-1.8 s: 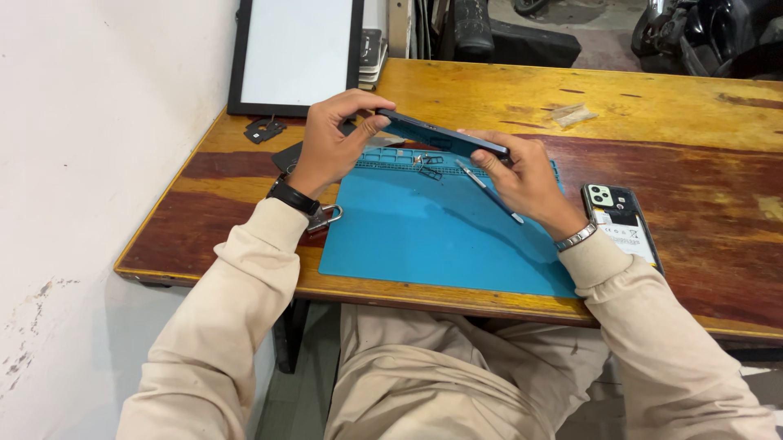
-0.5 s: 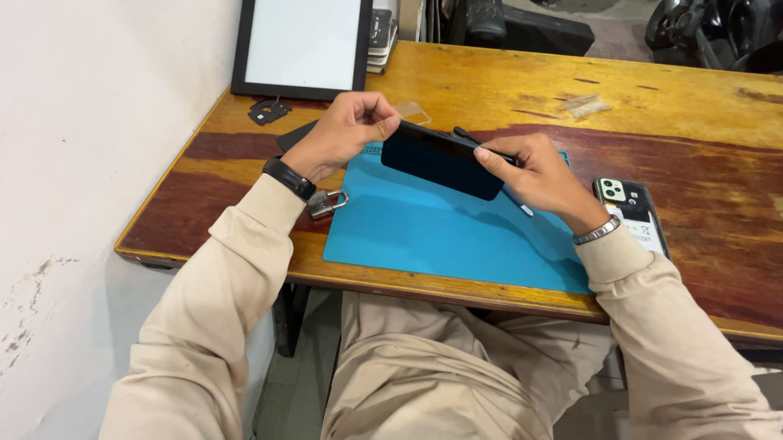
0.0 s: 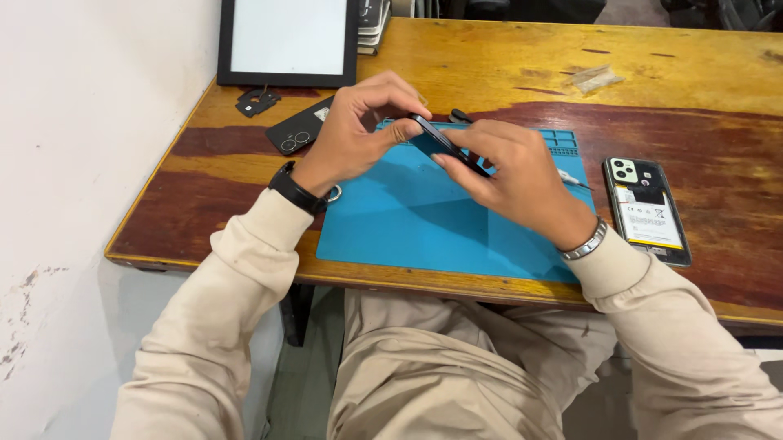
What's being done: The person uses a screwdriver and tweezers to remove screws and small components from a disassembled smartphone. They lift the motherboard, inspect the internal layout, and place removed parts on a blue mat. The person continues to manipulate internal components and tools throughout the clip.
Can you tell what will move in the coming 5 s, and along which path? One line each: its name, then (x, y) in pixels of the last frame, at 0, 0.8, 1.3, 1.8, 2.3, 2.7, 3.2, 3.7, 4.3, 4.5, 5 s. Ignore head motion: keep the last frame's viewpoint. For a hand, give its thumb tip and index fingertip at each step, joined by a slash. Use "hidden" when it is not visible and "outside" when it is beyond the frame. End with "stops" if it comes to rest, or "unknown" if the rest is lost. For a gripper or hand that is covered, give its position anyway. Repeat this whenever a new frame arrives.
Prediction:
black smartphone with exposed battery: (440, 145) (452, 146) (441, 151) (418, 140) (428, 135) (429, 118) (428, 116) (437, 145) (439, 195) (442, 210) (442, 219)
left hand: (419, 132)/(425, 118) (424, 128)/(428, 114) (411, 123)/(404, 113) (393, 128)/(398, 124) (395, 133)/(409, 115) (371, 108)/(400, 98) (388, 115)/(408, 100) (427, 160)/(415, 96) (396, 226)/(415, 168) (394, 235)/(413, 186) (415, 240)/(427, 190)
right hand: (441, 162)/(445, 135) (444, 150)/(449, 130) (449, 163)/(451, 142) (449, 175)/(457, 152) (454, 156)/(478, 84) (473, 139)/(469, 111) (476, 131)/(476, 112) (468, 134)/(473, 125) (463, 212)/(481, 180) (473, 215)/(495, 197) (497, 160)/(505, 149)

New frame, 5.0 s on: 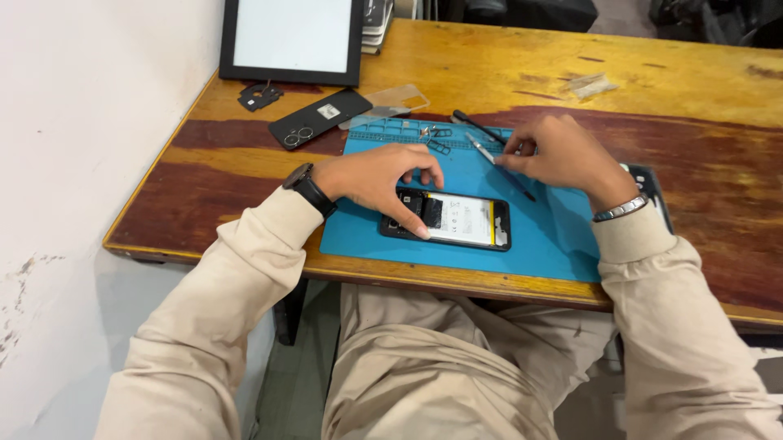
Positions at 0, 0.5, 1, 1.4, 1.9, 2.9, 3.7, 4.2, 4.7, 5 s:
silver precision screwdriver: hidden (543, 187) (524, 124) (496, 133) (490, 130) (491, 128) (499, 119) stops
left hand: (421, 237)/(433, 189) (441, 118)/(442, 112) (450, 173)/(447, 160) (446, 171)/(450, 159) (447, 170)/(447, 161) (466, 156)/(458, 148) (458, 179)/(455, 171) (454, 179)/(454, 173) (460, 176)/(461, 170) (460, 175)/(461, 169)
right hand: (501, 164)/(510, 153) (510, 174)/(510, 161) (524, 116)/(528, 99) (497, 119)/(506, 94) (487, 131)/(498, 94) (487, 134)/(501, 90) (494, 127)/(519, 77) (486, 133)/(508, 84) stops

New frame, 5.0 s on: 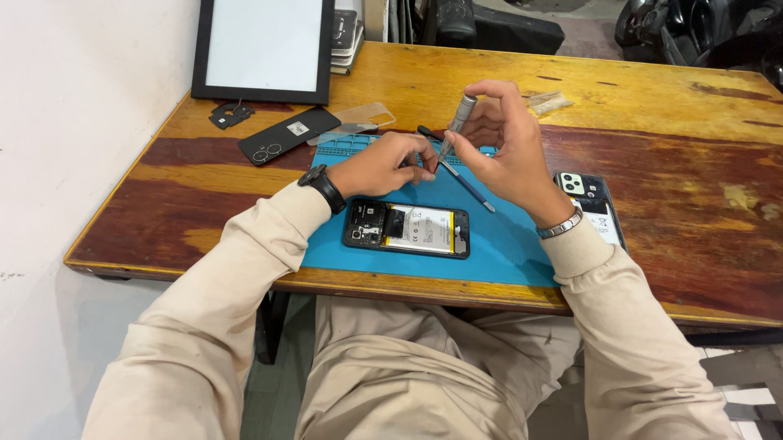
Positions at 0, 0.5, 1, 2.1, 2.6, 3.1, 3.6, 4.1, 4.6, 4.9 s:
silver precision screwdriver: (455, 127) (452, 131) (448, 134) (452, 167) (455, 168) (462, 167) (462, 177) (465, 176) (472, 174) (471, 183)
left hand: (429, 178)/(431, 173) (432, 177)/(432, 170) (434, 185)/(432, 174) (451, 218)/(460, 212) (451, 217)/(459, 212) (456, 215)/(457, 210) (456, 210)/(464, 212) (462, 203)/(454, 197) (463, 198)/(459, 196) (454, 203)/(454, 202)
right hand: (450, 136)/(468, 93) (449, 137)/(464, 95) (446, 139)/(454, 97) (447, 172)/(447, 135) (450, 171)/(453, 135) (455, 174)/(466, 134) (464, 151)/(479, 149) (467, 156)/(479, 150) (469, 151)/(487, 153) (445, 158)/(462, 171)

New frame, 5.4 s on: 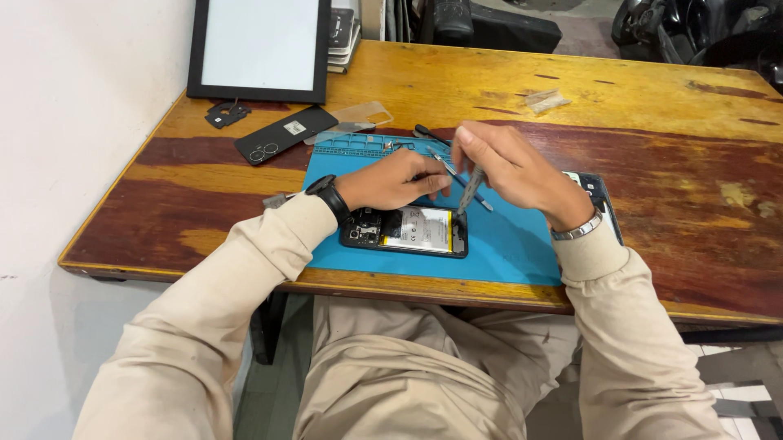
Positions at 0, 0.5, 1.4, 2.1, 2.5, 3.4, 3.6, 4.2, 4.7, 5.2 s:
left hand: (450, 182)/(443, 194) (444, 145)/(433, 169) (405, 160)/(404, 154) (413, 164)/(405, 157) (412, 161)/(405, 156) (425, 147)/(410, 146) (429, 154)/(421, 147) (435, 155)/(433, 152) (438, 167)/(435, 159) (440, 164)/(436, 159)
right hand: (463, 131)/(463, 167) (465, 161)/(444, 177) (469, 160)/(445, 175) (467, 156)/(443, 165) (469, 155)/(446, 168) (464, 152)/(447, 172) (462, 154)/(442, 167) (451, 144)/(439, 169) (445, 148)/(444, 169) (446, 144)/(448, 168)

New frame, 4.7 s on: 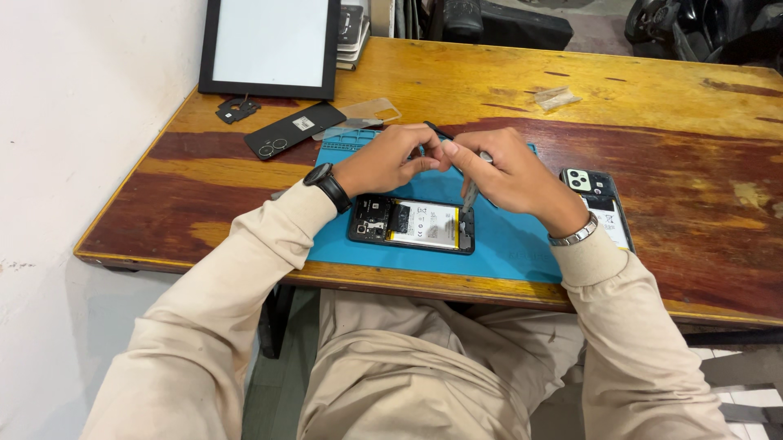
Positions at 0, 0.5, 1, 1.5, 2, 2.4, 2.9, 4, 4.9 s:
silver precision screwdriver: (473, 185) (475, 184) (494, 148) (496, 141) (494, 145) (493, 146) (494, 156) (482, 174) (478, 177)
left hand: (440, 167)/(438, 160) (442, 164)/(438, 159) (437, 147)/(438, 146) (433, 146)/(436, 146) (435, 151)/(438, 148) (437, 152)/(440, 150) (458, 189)/(459, 181) (461, 197)/(461, 210) (457, 175)/(460, 193)
right hand: (447, 148)/(446, 169) (447, 144)/(450, 168) (508, 97)/(480, 136) (525, 98)/(488, 122) (517, 102)/(481, 128) (513, 103)/(482, 127) (503, 98)/(484, 143) (468, 120)/(470, 159) (464, 129)/(462, 169)

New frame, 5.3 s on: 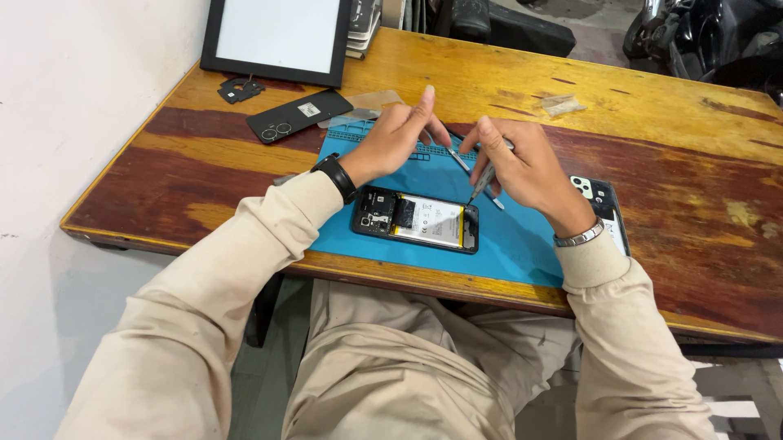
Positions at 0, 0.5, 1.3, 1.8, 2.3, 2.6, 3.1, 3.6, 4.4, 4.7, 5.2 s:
silver precision screwdriver: (487, 175) (487, 173) (491, 164) (500, 178) (482, 171) (488, 170) (482, 178) (490, 171) (526, 143) (527, 155) (524, 158)
left hand: (429, 95)/(441, 147) (409, 73)/(405, 109) (404, 90)/(392, 111) (410, 100)/(393, 121) (420, 136)/(406, 149) (426, 178)/(408, 166) (430, 231)/(428, 195) (442, 218)/(450, 200) (460, 199)/(463, 194) (458, 201)/(465, 190) (470, 207)/(465, 203)
right hand: (484, 123)/(466, 156) (473, 122)/(466, 155) (471, 170)/(489, 152) (475, 171)/(505, 179) (468, 194)/(467, 186) (461, 178)/(486, 166) (475, 172)/(512, 169) (482, 190)/(499, 172) (513, 150)/(522, 145) (523, 157)/(530, 153) (518, 162)/(531, 157)

